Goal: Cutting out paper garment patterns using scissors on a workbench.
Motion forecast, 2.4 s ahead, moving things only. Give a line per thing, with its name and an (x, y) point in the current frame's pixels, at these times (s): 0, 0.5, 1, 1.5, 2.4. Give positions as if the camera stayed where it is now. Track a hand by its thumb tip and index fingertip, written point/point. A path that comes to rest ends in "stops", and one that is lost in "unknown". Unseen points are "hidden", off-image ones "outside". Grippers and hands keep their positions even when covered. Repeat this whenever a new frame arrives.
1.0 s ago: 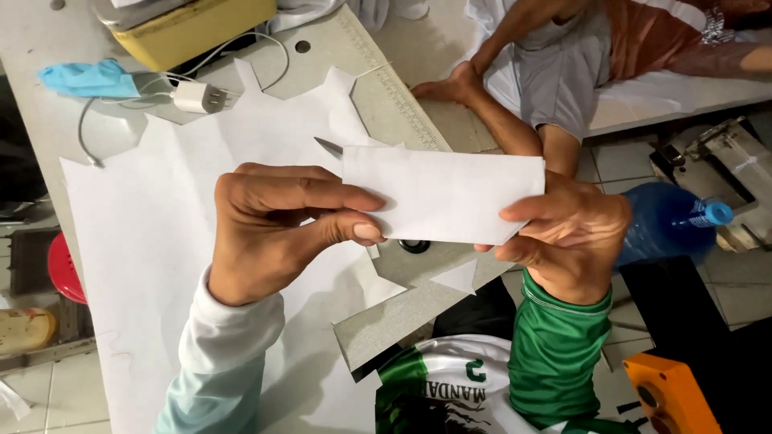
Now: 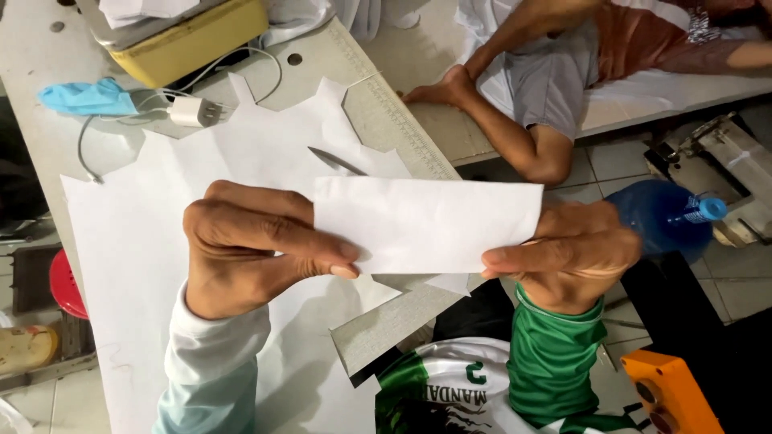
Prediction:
small white paper pattern piece: (427, 225) (427, 214) (409, 175) (395, 166) (402, 235)
left hand: (348, 268)/(345, 251) (366, 276)/(354, 244) (355, 208)/(336, 207) (342, 182)/(325, 111) (292, 236)/(354, 233)
right hand: (491, 237)/(491, 255) (476, 255)/(488, 241) (453, 207)/(480, 196) (435, 197)/(466, 167) (490, 244)/(473, 239)

